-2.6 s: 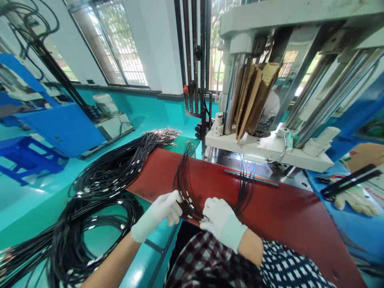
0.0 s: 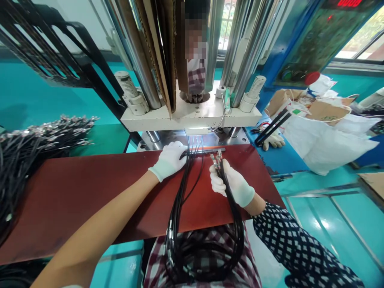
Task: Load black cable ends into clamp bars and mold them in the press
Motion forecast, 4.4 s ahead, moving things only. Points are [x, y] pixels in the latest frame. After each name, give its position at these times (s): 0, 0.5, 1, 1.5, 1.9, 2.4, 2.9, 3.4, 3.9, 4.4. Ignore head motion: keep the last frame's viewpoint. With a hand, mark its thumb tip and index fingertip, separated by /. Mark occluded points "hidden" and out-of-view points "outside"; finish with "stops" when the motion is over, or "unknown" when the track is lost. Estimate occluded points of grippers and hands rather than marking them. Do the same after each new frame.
black cable bundle with metal ends: [180, 268] [179, 270] [180, 275] [177, 268] [177, 266] [175, 268] [172, 266] stops
long metal clamp bar: [203, 151] [185, 156] [149, 174] [187, 165] [184, 165] [180, 165] [182, 166] [180, 162] [182, 165] [183, 167]
left hand: [186, 156]/[187, 151] [175, 162]/[172, 159] [141, 181]/[138, 187] [186, 160]/[190, 176] [185, 163]/[184, 176] [180, 164]/[180, 177] [181, 166]/[184, 179] [181, 166]/[177, 179] stops
right hand: [223, 157]/[211, 170] [209, 170]/[203, 173] [204, 179]/[196, 188] [185, 187]/[190, 193] [183, 191]/[188, 198] [188, 181]/[190, 188] [184, 186]/[186, 191] [180, 184]/[186, 191] [193, 170]/[189, 182] [184, 184]/[187, 187]

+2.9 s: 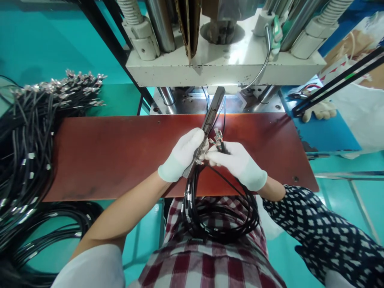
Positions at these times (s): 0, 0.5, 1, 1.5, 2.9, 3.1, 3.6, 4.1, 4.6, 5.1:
long metal clamp bar: [205, 131] [203, 126] [205, 131] [206, 132] [205, 131] [205, 130] [208, 137] [214, 135] [212, 138] [214, 140]
left hand: [205, 131]/[206, 147] [205, 131]/[199, 146] [206, 131]/[204, 148] [206, 133]/[201, 149] [204, 132]/[198, 150] [202, 132]/[200, 148] [205, 134]/[206, 150] [210, 140]/[203, 152] [209, 138]/[209, 153] [212, 139]/[210, 155]
right hand: [207, 155]/[209, 160] [202, 152]/[208, 160] [219, 137]/[212, 150] [207, 152]/[209, 156] [208, 153]/[210, 150] [210, 157]/[209, 150] [211, 146]/[216, 151] [211, 151]/[215, 158] [234, 149]/[233, 141] [230, 143]/[224, 156]

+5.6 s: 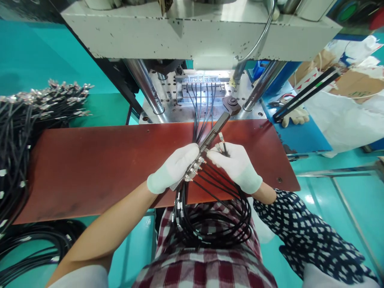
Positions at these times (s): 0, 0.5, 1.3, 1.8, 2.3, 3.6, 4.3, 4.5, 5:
long metal clamp bar: [203, 147] [205, 148] [205, 152] [205, 153] [204, 151] [205, 156] [209, 156] stops
left hand: [199, 149]/[197, 163] [202, 152]/[196, 164] [201, 153]/[198, 168] [204, 155]/[196, 168] [200, 151]/[198, 166] [201, 154]/[202, 170] [206, 157]/[199, 170] stops
right hand: [210, 152]/[219, 162] [208, 153]/[215, 160] [215, 152]/[220, 168] [220, 149]/[218, 151] [223, 146]/[229, 157] [223, 149]/[229, 158] [226, 155]/[222, 156] [228, 153]/[228, 158] [225, 159]/[227, 156]

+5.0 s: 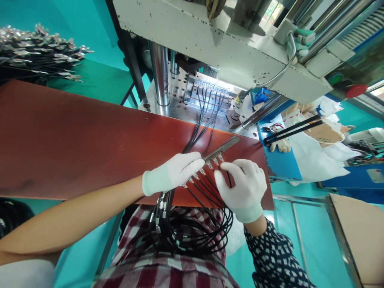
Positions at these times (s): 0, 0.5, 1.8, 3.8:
black cable bundle with metal ends: [172, 238] [169, 241] [168, 241] [172, 184]
long metal clamp bar: [205, 160] [205, 161] [208, 161] [223, 160]
left hand: [204, 162]/[193, 172] [204, 162]/[192, 172] [203, 161]/[194, 172] [217, 107]/[219, 116]
right hand: [221, 167]/[223, 165] [220, 165]/[221, 168] [202, 176]/[202, 181] unknown

